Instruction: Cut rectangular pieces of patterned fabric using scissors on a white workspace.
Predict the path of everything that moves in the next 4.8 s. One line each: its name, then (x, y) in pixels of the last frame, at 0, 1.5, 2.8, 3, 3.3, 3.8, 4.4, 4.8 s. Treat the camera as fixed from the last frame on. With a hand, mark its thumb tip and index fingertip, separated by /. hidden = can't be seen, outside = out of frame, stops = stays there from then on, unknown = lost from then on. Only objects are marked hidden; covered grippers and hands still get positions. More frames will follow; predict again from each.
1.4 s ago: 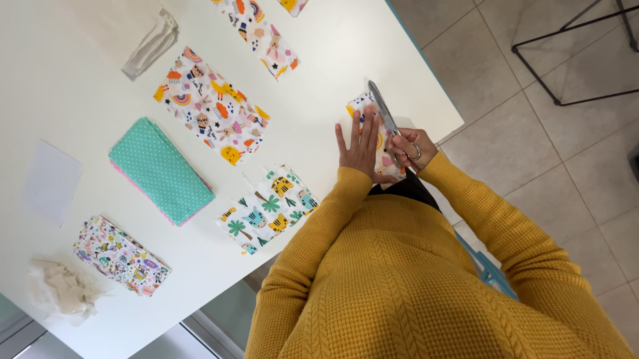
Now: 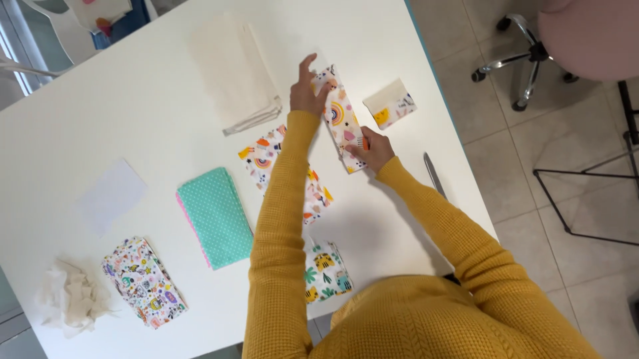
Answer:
sun and rainbow print fabric piece: (284, 177) (279, 183) (366, 255) (395, 240) (403, 232) (399, 230) (397, 228) (399, 235)
left hand: (331, 86)/(311, 55) (328, 217)/(312, 199) (333, 228)/(331, 221) (354, 208)/(354, 199) (358, 218)/(362, 215) (353, 228)/(357, 225) (349, 229)/(354, 220) (403, 235)/(375, 203)
right hand: (346, 149)/(356, 142) (328, 202)/(329, 189) (407, 244)/(406, 230) (437, 231)/(438, 221) (447, 236)/(445, 231) (445, 236)/(438, 232) (447, 237)/(437, 233) (437, 270)/(424, 264)

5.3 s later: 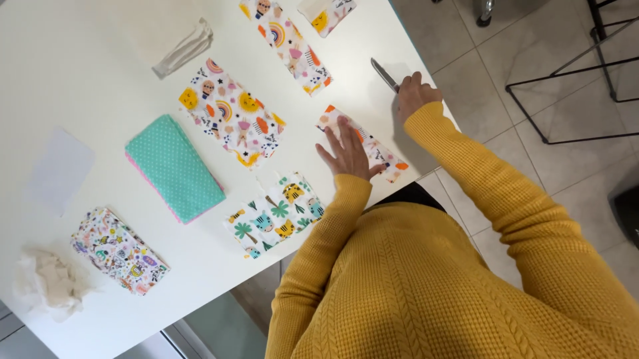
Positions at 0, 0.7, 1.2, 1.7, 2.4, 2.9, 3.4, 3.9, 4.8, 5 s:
metal scissors: (395, 87) (429, 119) (470, 192) (443, 201) (442, 197) (434, 192) (429, 183) (423, 186) (427, 181) (422, 183)
sun and rainbow print fabric piece: (363, 145) (374, 128) (372, 126) (377, 125) (378, 124) (369, 116) (371, 123) (372, 126) (378, 144) (378, 145)
left hand: (384, 169)/(345, 126) (384, 165)/(371, 100) (384, 166)/(369, 100) (388, 166)/(372, 100) (393, 166)/(374, 100) (383, 156)/(363, 90) (385, 163)/(365, 99) (387, 166)/(365, 101) (392, 183)/(373, 120) (393, 185)/(374, 122)
right hand: (402, 109)/(413, 93) (424, 125)/(431, 130) (455, 225)/(433, 201) (438, 224)/(423, 232) (441, 222)/(418, 230) (427, 214)/(410, 222) (420, 201)/(402, 209) (414, 203)/(403, 211) (420, 200)/(402, 209) (413, 202)/(402, 212)

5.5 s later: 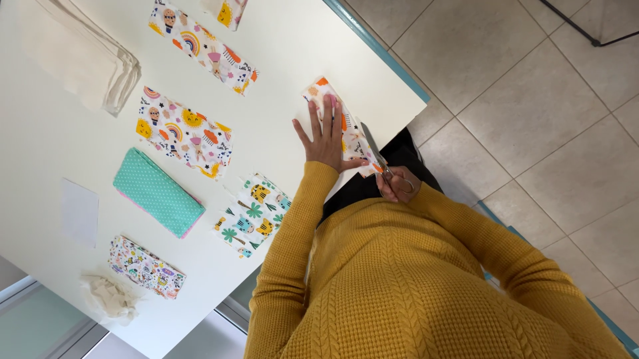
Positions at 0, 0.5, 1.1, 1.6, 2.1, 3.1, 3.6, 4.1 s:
metal scissors: (381, 163) (381, 160) (379, 156) (375, 153) (372, 151) (358, 132) (343, 93) (326, 94)
sun and rainbow print fabric piece: (341, 128) (342, 133) (343, 133) (340, 134) (340, 136) (335, 140) (302, 146) (302, 156)
left hand: (369, 167)/(333, 104) (373, 170)/(337, 110) (377, 167)/(340, 117) (372, 166)/(339, 118) (372, 166)/(338, 118) (373, 168)/(338, 120) (324, 142)/(284, 110) (285, 123)/(279, 120)
right hand: (395, 177)/(383, 187) (389, 171)/(380, 182) (393, 168)/(377, 181) (387, 164)/(376, 177) (379, 161)/(375, 173) (358, 141)/(360, 154) (360, 115)/(346, 89) (344, 135)/(331, 103)

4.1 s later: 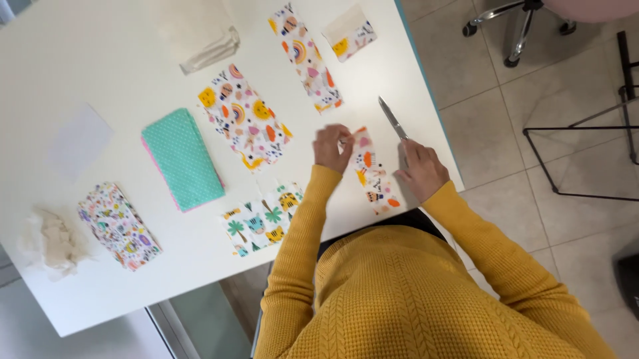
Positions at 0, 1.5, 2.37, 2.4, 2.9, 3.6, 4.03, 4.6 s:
metal scissors: (400, 133) (416, 128) (431, 131) (434, 132) (425, 152) (390, 164) (398, 122) (393, 115)
sun and rainbow print fabric piece: (371, 171) (307, 45) stops
sun and rainbow print fabric piece: (245, 118) (251, 107) (363, 145) (369, 149) (368, 153) (358, 147) (361, 142) (360, 140)
left hand: (350, 141)/(346, 136) (274, 148)/(268, 136) (361, 142)/(361, 128) (360, 143)/(360, 127) (328, 162)/(317, 147) (338, 182)/(323, 160) (329, 153)/(322, 150) (321, 142)/(313, 141)
right hand: (398, 171)/(402, 141) (417, 142)/(430, 129) (427, 145)/(434, 147) (430, 146)/(436, 149) (418, 168)/(422, 170) (399, 165)/(400, 157) (394, 139)/(401, 132) (395, 128)/(406, 125)

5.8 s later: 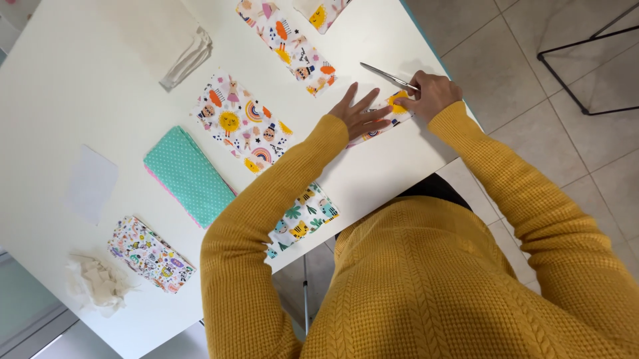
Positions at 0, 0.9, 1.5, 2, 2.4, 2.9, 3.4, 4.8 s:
metal scissors: (398, 82) (432, 193) (428, 178) (421, 175) (419, 177) (417, 175) (414, 176) (414, 156)
sun and rainbow print fabric piece: (372, 120) (383, 106) (387, 98) (387, 102) (386, 103) (388, 124) stops
left hand: (349, 139)/(387, 124) (390, 145)/(382, 78) (400, 146)/(385, 72) (399, 149)/(382, 77) (397, 150)/(381, 78) (400, 168)/(383, 99) (400, 174)/(382, 105) (400, 171)/(381, 106)
right hand: (397, 103)/(416, 91) (437, 216)/(437, 214) (446, 196)/(419, 201) (435, 191)/(414, 197) (428, 192)/(416, 198) (433, 189)/(409, 195) (424, 191)/(411, 198) (424, 168)/(410, 180)

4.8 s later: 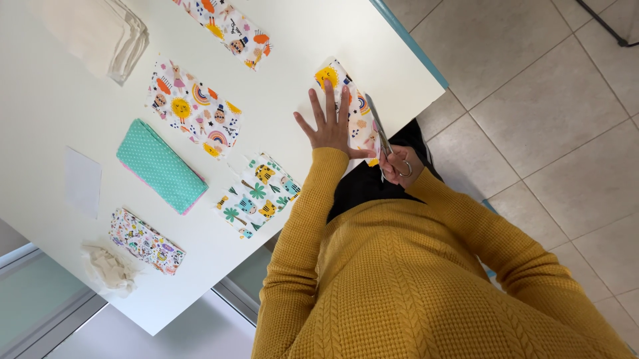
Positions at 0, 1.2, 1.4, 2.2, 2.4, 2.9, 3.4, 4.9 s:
metal scissors: (383, 140) (375, 129) (375, 128) (367, 121) (364, 115) (364, 96) (341, 74) (360, 57)
sun and rainbow print fabric piece: (350, 110) (350, 110) (350, 112) (352, 112) (352, 111) (359, 111) (328, 122) (239, 7)
left hand: (373, 156)/(342, 89) (372, 155)/(334, 90) (374, 157)/(334, 90) (371, 160)/(335, 91) (372, 158)/(333, 91) (373, 160)/(330, 93) (297, 102)/(273, 90) (234, 146)/(219, 134)
right hand: (393, 154)/(384, 165) (381, 137)/(373, 152) (376, 139)/(374, 153) (363, 129)/(366, 142) (361, 124)/(363, 139) (358, 112)/(364, 122) (369, 94)/(351, 76) (364, 75)/(371, 51)

